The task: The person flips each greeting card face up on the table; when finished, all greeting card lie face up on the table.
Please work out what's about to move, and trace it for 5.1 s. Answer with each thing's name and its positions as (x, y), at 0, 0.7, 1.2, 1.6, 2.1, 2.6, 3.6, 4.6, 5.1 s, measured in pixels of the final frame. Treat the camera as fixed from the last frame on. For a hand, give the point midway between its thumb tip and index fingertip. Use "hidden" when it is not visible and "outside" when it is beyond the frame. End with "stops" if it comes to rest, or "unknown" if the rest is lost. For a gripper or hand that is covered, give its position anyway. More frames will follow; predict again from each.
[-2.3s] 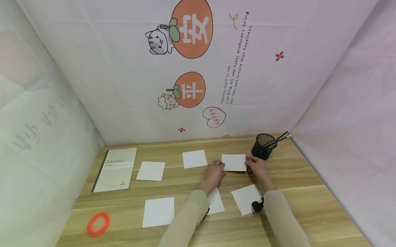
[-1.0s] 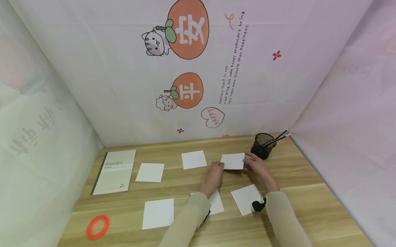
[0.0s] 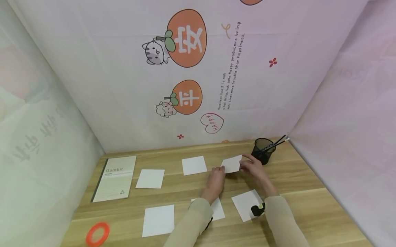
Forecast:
dark floral greeting card with white back: (231, 164) (230, 162) (235, 161) (235, 159) (231, 158) (232, 161) (234, 167) (236, 170) (237, 170)
left hand: (227, 171) (226, 173) (233, 172) (236, 171) (237, 171) (230, 164) (227, 172) (230, 180) (231, 178)

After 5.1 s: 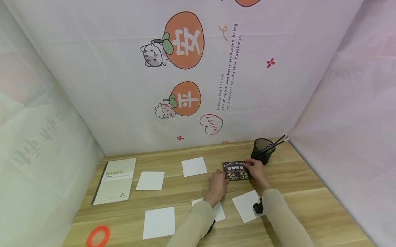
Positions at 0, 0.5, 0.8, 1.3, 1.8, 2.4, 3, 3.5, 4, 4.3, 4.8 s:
left hand: (231, 179) (230, 179) (231, 180) (229, 179) (209, 169) (196, 172) (193, 173) stops
right hand: (250, 163) (250, 164) (250, 163) (247, 161) (237, 159) (221, 158) (211, 162) stops

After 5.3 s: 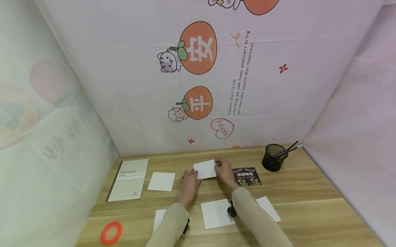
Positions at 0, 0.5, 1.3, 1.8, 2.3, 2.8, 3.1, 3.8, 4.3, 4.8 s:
white greeting card with colorful cake picture: (205, 169) (203, 170) (201, 168) (204, 164) (204, 164) (204, 162) (205, 163) (202, 165) (203, 167) (203, 170)

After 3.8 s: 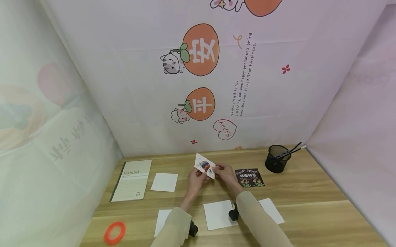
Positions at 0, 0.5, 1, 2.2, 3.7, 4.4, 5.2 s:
white greeting card with colorful cake picture: (205, 166) (205, 168) (205, 171) (207, 176) stops
left hand: (209, 172) (203, 171) (201, 176) (203, 185) (204, 186) (197, 178) (180, 177)
right hand: (218, 167) (219, 167) (220, 168) (222, 169) (222, 170) (218, 168) (208, 168)

